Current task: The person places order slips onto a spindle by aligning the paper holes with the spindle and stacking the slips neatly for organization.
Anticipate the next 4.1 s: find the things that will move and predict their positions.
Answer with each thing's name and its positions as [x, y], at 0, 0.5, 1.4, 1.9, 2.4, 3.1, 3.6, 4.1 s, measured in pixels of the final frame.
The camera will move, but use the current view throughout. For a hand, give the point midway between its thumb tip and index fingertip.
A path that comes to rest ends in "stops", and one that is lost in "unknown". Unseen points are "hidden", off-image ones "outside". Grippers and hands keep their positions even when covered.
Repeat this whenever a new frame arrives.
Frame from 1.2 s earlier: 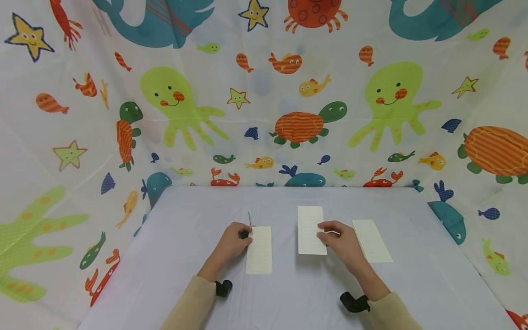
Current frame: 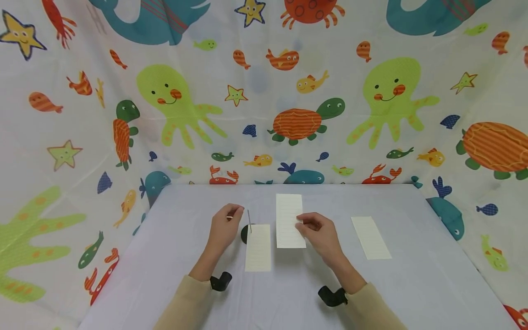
white lined order slip: [290, 221] [281, 219] [263, 220] [257, 223] stops
left hand: [238, 209] [239, 203] [245, 195] [242, 200] [242, 204] stops
right hand: [293, 223] [283, 221] [265, 222] [259, 224] [258, 228] stops

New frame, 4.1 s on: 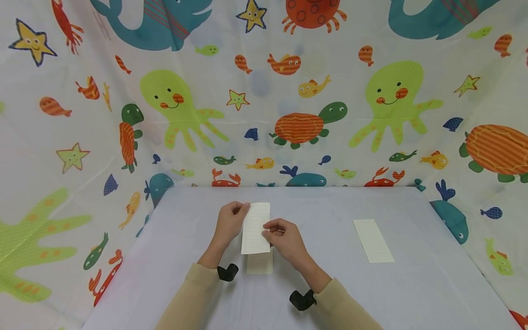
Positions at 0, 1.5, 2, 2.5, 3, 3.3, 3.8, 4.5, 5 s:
white lined order slip: [257, 227] [257, 236] [258, 242] [259, 247] stops
left hand: [244, 208] [245, 218] [245, 222] [246, 227] [246, 230] [245, 231] [247, 236] stops
right hand: [258, 231] [258, 240] [260, 247] [262, 253] [264, 257] [264, 257] [264, 257] [267, 259] [279, 259]

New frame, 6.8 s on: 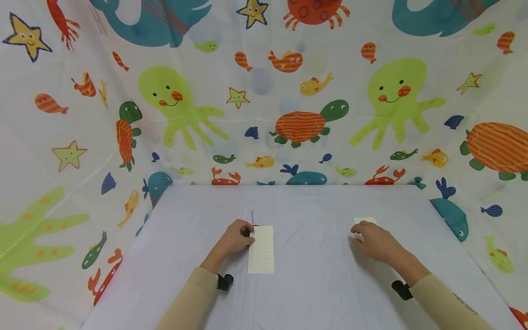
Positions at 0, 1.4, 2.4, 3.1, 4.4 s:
white lined order slip: [368, 222] [368, 222] [369, 240] [362, 242] [330, 235]
right hand: [349, 241] [372, 241] [372, 241] [364, 235] [331, 230]

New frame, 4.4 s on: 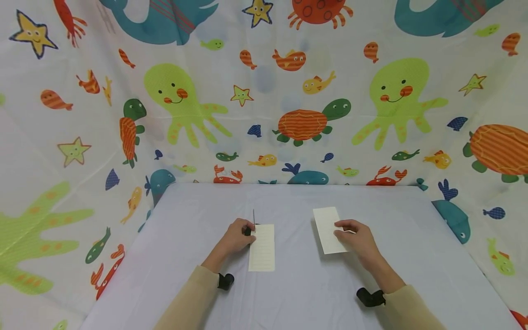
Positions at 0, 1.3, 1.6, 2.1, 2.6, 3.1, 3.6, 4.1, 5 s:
white lined order slip: [330, 230] [305, 224] [300, 222] [290, 220] [277, 221] [268, 223] [261, 223] stops
left hand: [249, 236] [245, 229] [244, 222] [244, 210] [243, 202] [246, 199] [246, 201] stops
right hand: [332, 229] [306, 222] [301, 222] [290, 221] [278, 221] [268, 223] [261, 222] stops

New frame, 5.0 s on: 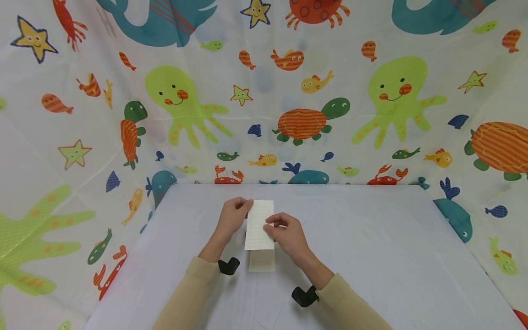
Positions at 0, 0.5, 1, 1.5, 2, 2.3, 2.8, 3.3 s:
white lined order slip: [260, 225] [259, 224] [259, 223] [260, 230] [260, 234] [260, 238] [261, 245] [261, 247]
left hand: [247, 204] [248, 203] [248, 203] [248, 211] [248, 213] [248, 217] [249, 224] [248, 227]
right hand: [261, 224] [260, 224] [260, 225] [261, 232] [261, 240] [262, 246] [263, 253] [265, 257]

